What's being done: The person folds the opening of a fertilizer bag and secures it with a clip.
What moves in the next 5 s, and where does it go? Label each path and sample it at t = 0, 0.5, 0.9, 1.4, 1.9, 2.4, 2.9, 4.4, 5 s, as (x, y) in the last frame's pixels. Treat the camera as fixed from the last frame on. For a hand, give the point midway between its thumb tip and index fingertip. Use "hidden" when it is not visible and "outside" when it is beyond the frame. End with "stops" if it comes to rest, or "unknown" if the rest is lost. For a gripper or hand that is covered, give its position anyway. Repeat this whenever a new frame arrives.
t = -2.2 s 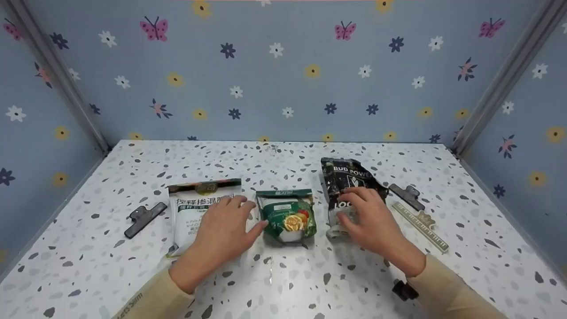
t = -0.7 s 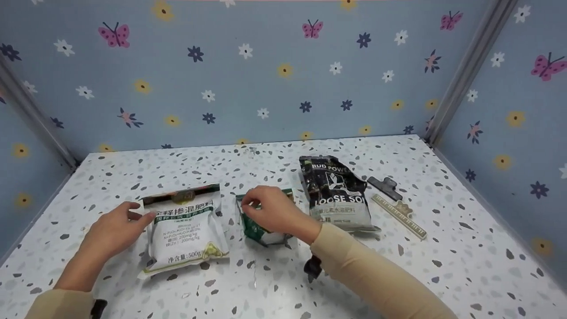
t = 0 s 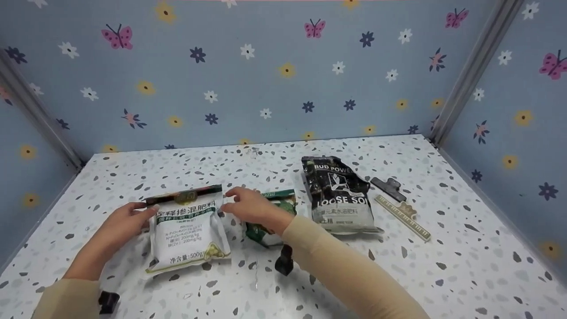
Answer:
white fertilizer bag: (186, 230) (186, 230) (186, 230) (181, 230) (176, 227) (175, 225) (177, 215) (182, 214) (183, 215)
left hand: (146, 200) (148, 196) (146, 192) (134, 184) (127, 181) (124, 181) (118, 176) (128, 183) (130, 183)
right hand: (217, 195) (205, 202) (202, 201) (209, 194) (207, 200) (209, 199) (211, 193) (214, 192) (194, 158)

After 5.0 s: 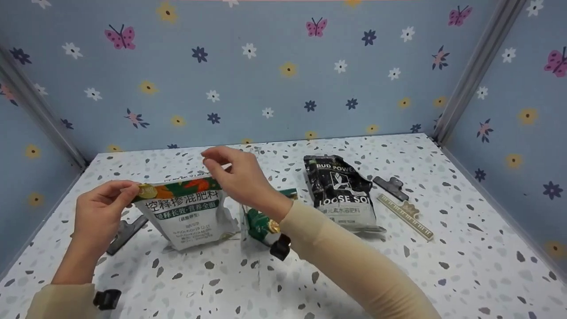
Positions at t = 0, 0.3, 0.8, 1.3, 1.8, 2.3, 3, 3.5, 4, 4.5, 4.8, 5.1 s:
left hand: (133, 183) (134, 184) (134, 184) (132, 186) (132, 186) (131, 187) (132, 187) (104, 182) (119, 199) (128, 215) (128, 220) (117, 227)
right hand: (196, 157) (165, 177) (157, 185) (160, 188) (180, 183) (197, 182) (204, 176) stops

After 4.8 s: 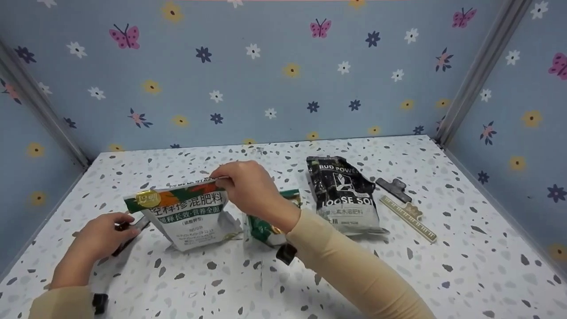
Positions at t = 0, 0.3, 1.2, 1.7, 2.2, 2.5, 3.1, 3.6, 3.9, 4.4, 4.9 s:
black bulldog clip: (128, 233) (129, 233) (116, 214) (113, 195) (121, 182) (127, 174) (166, 183) (177, 184) (179, 187) stops
left hand: (131, 220) (119, 226) (110, 200) (100, 181) (109, 169) (117, 165) (158, 171) (173, 174) stops

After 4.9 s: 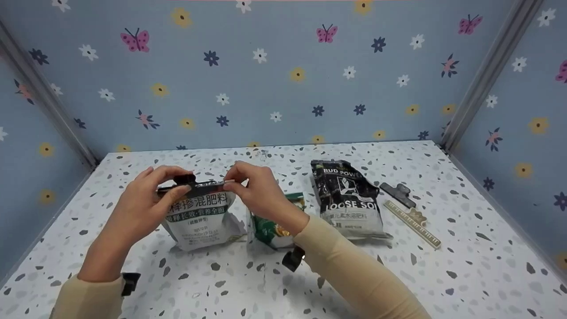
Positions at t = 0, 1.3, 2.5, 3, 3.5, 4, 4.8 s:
black bulldog clip: (189, 186) (188, 182) (192, 172) (193, 172) (196, 180) (197, 188) (197, 189)
left hand: (183, 177) (160, 203) (169, 199) (166, 199) (162, 207) (161, 214) (156, 201)
right hand: (218, 182) (219, 185) (219, 204) (215, 208) (212, 215) (211, 219) (211, 229)

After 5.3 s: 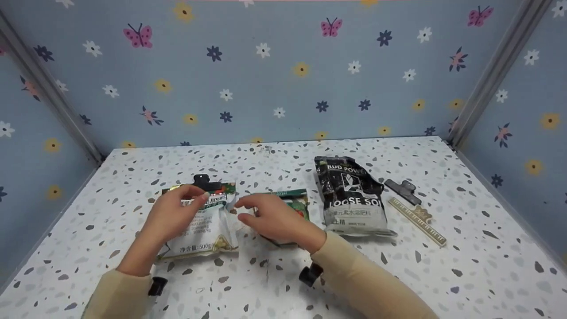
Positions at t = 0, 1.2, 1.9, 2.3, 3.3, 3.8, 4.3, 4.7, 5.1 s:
small green and white fertilizer pouch: (282, 215) (281, 219) (283, 219) (283, 217) (283, 208) (283, 211) (284, 208) (285, 202) (285, 195)
left hand: (201, 190) (254, 199) (254, 199) (253, 191) (252, 173) (248, 168) (248, 166) stops
right hand: (230, 208) (295, 189) (294, 196) (294, 189) (297, 174) (300, 168) (303, 164) (304, 160) (305, 159)

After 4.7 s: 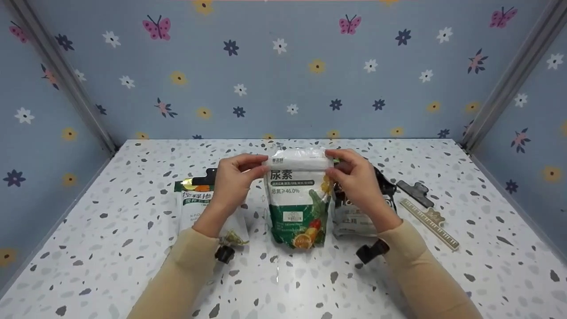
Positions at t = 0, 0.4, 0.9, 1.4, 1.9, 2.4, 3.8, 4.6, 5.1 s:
left hand: (263, 159) (262, 158) (262, 159) (264, 163) (267, 162) (271, 167) stops
right hand: (319, 158) (320, 156) (319, 157) (324, 161) (321, 166) (328, 173) (276, 170) (299, 172) (314, 175)

